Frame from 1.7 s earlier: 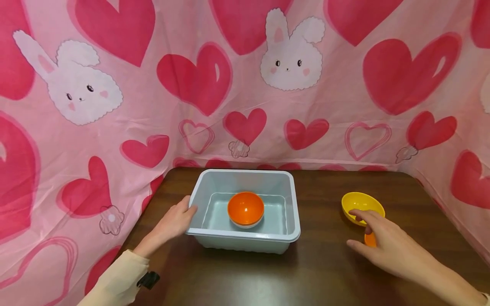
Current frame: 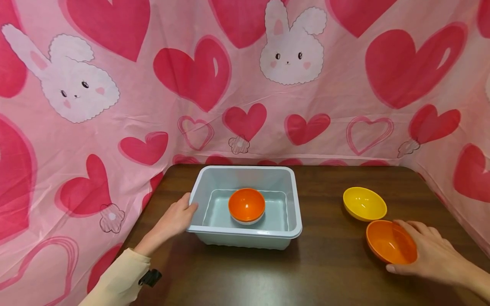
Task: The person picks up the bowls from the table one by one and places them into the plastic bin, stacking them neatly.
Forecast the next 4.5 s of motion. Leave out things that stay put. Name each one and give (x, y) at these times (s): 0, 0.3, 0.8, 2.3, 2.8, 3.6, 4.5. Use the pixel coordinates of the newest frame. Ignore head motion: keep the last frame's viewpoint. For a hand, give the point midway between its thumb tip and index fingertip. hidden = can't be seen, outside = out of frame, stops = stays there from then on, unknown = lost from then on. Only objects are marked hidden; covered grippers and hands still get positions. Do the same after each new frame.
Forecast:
orange plastic bowl: (390, 243) (391, 243) (389, 245) (384, 242) (379, 240) (368, 218) (359, 197)
right hand: (395, 245) (395, 246) (394, 248) (387, 241) (381, 233) (370, 210) (357, 190)

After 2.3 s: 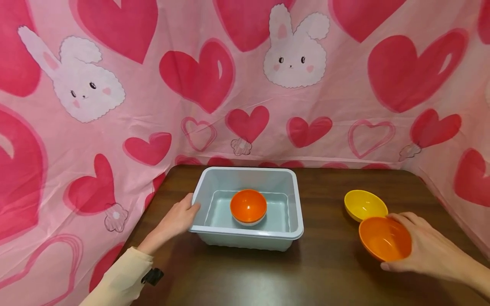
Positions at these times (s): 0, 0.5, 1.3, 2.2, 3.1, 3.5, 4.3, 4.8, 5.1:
orange plastic bowl: (385, 240) (380, 232) (370, 209) (357, 191) (322, 177) (301, 175) (265, 181) (254, 183) (249, 187)
right hand: (387, 243) (382, 235) (372, 213) (358, 192) (322, 179) (301, 178) (266, 184) (256, 185) (251, 188)

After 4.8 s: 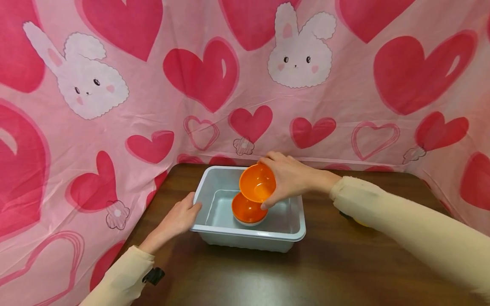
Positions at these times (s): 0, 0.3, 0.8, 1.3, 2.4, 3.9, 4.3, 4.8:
orange plastic bowl: (257, 184) (252, 187) (248, 197) (246, 202) (247, 204) stops
right hand: (258, 185) (253, 189) (249, 197) (248, 204) (249, 205) (245, 203) (253, 197) (281, 178)

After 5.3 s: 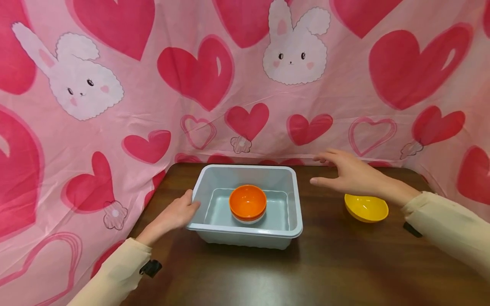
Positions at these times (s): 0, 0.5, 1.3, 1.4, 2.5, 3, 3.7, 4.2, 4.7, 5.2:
yellow plastic bowl: (367, 207) (367, 207) (367, 207) (367, 207) (365, 204) (365, 204) (362, 204) (362, 200) (359, 193) (351, 180)
right hand: (313, 172) (325, 181) (348, 187) (356, 187) (366, 206) (367, 205) (365, 206) (364, 202) (362, 195) (352, 182)

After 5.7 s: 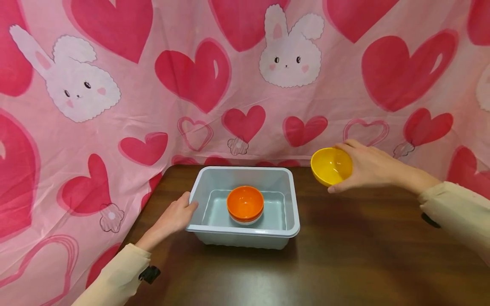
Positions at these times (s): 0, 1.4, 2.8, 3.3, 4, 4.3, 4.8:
yellow plastic bowl: (332, 167) (272, 169) (245, 187) (241, 194) (241, 200) stops
right hand: (333, 169) (273, 171) (246, 188) (241, 195) (241, 202) stops

